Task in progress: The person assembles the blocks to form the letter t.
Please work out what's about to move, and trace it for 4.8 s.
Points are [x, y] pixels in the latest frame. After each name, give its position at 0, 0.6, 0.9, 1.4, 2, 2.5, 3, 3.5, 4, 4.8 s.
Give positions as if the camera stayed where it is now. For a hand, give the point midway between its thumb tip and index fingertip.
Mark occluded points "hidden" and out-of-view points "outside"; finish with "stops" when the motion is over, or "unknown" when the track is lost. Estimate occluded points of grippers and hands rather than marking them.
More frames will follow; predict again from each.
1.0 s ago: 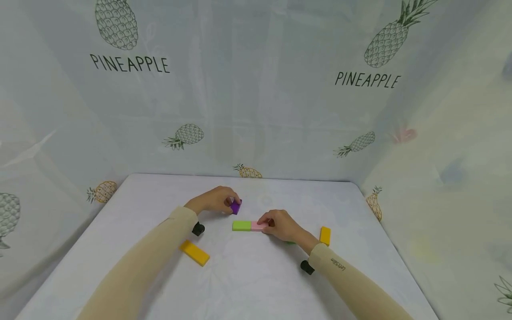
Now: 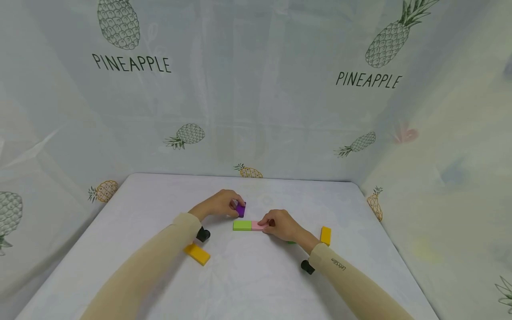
purple block: [241, 210] [246, 212] [248, 212] stops
left hand: [241, 213] [247, 215] [250, 215] stops

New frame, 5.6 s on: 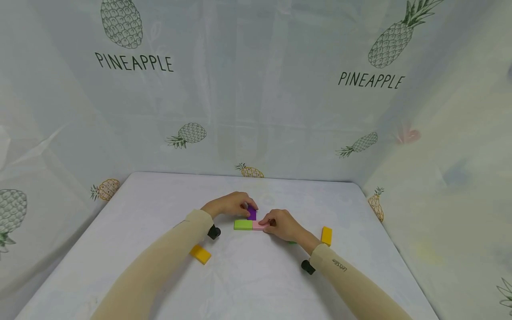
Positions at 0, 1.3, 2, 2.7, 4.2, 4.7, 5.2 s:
left hand: [254, 215] [243, 206] [227, 211] [203, 231] [197, 254] [201, 256] [203, 259]

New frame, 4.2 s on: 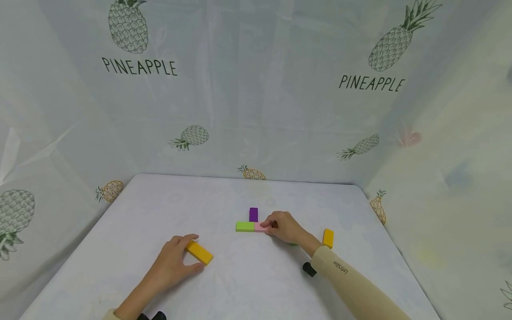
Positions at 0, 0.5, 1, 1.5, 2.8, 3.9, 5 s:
long yellow block: [199, 252] [201, 253] [202, 254] [203, 253] [214, 250] [243, 248] [253, 249]
left hand: [200, 255] [204, 257] [205, 260] [204, 260] [215, 259] [244, 257] [254, 258]

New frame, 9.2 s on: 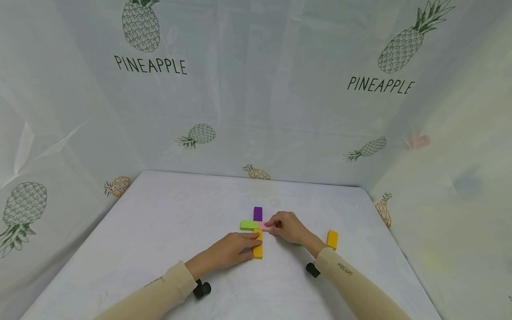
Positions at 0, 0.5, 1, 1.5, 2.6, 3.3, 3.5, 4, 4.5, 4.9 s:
right hand: [269, 230] [268, 231] [268, 231] [269, 231] [268, 231] [268, 231] [268, 232] [271, 231] [288, 237] [299, 241]

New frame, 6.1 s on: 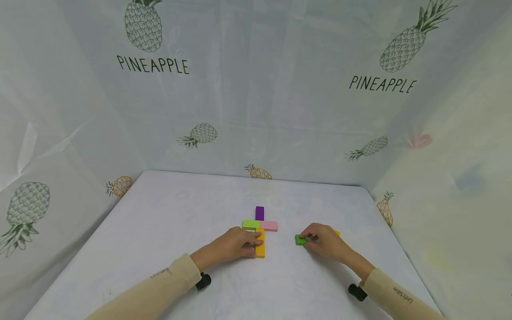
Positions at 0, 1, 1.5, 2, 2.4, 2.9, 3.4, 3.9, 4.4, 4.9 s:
dark green block: [302, 240] [301, 240] [299, 244] [292, 254] [285, 260] [276, 263] [271, 263] stops
right hand: [306, 246] [305, 246] [302, 250] [295, 260] [287, 266] [276, 269] [272, 270] stops

